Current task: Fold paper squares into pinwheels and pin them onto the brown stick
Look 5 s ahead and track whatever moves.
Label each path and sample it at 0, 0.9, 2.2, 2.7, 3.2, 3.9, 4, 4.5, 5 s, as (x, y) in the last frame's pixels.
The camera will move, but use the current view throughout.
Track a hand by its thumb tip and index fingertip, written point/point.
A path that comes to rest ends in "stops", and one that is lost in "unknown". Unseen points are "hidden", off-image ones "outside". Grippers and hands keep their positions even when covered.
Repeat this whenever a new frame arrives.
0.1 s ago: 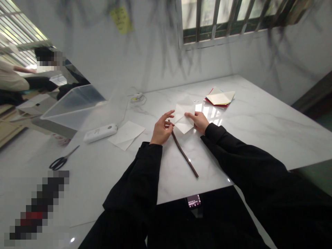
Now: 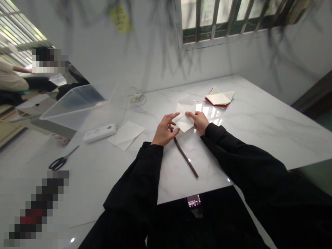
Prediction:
white paper square: (185, 118) (180, 115) (177, 116) (176, 117) (174, 116) (174, 116) (175, 116) (177, 118) (172, 116)
left hand: (179, 129)/(179, 114) (180, 122)/(170, 108) (179, 121)/(176, 119) (178, 120)/(177, 122) (176, 119)/(175, 122) (174, 118)/(175, 120) (176, 119)/(175, 120) (178, 122)/(176, 122) (173, 120)/(172, 121)
right hand: (184, 112)/(185, 114) (179, 119)/(180, 120) (178, 119)/(182, 123) (178, 120)/(181, 123) (176, 125)/(179, 127) (177, 124)/(178, 125) (177, 124)/(178, 125) (182, 114)/(185, 122) (177, 121)/(183, 130)

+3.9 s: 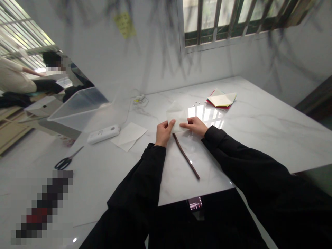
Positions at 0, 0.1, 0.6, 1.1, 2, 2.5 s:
right hand: (179, 125)/(180, 127) (179, 125)/(180, 127) (183, 115)/(187, 123) (179, 123)/(185, 131) (179, 128)/(182, 133) (179, 127)/(182, 133)

